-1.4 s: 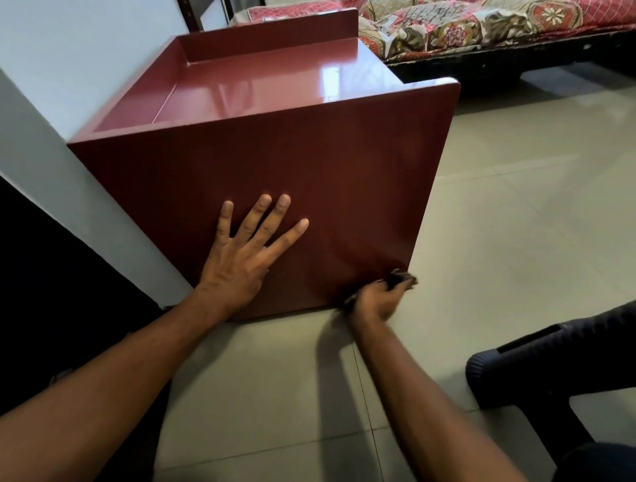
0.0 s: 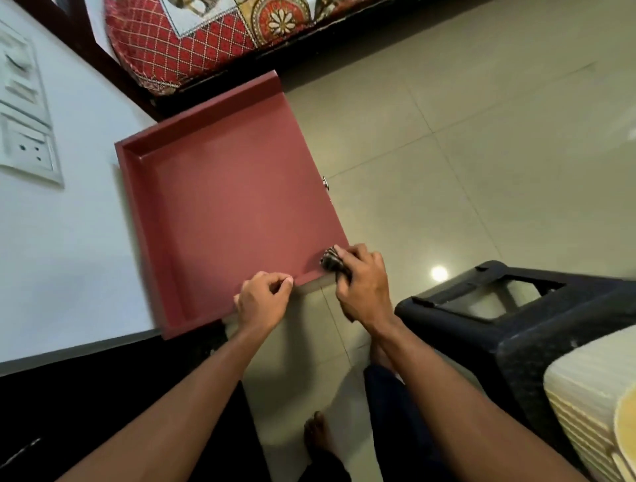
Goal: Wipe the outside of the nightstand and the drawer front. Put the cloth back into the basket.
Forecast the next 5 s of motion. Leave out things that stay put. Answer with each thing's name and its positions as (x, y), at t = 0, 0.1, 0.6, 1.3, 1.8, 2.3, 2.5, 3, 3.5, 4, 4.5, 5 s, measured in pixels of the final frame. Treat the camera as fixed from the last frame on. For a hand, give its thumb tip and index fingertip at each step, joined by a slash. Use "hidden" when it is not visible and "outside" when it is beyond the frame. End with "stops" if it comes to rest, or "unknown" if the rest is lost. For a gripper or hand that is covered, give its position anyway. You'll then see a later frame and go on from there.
dark checkered cloth: (336, 264) (337, 261) (284, 235) (249, 131) (240, 164) (351, 247) (402, 247) outside outside outside outside outside
left hand: (289, 277)/(291, 279) (295, 273)/(299, 277) (286, 271)/(258, 254) (301, 263)/(232, 236) (302, 254)/(266, 260) (414, 259)/(399, 263) (539, 322)/(518, 321) outside outside outside outside outside
right hand: (345, 273)/(336, 248) (345, 267)/(333, 250) (292, 261)/(278, 251) (255, 144)/(238, 135) (257, 173)/(235, 176) (359, 228)/(348, 251) (406, 254)/(397, 269) outside outside outside outside outside

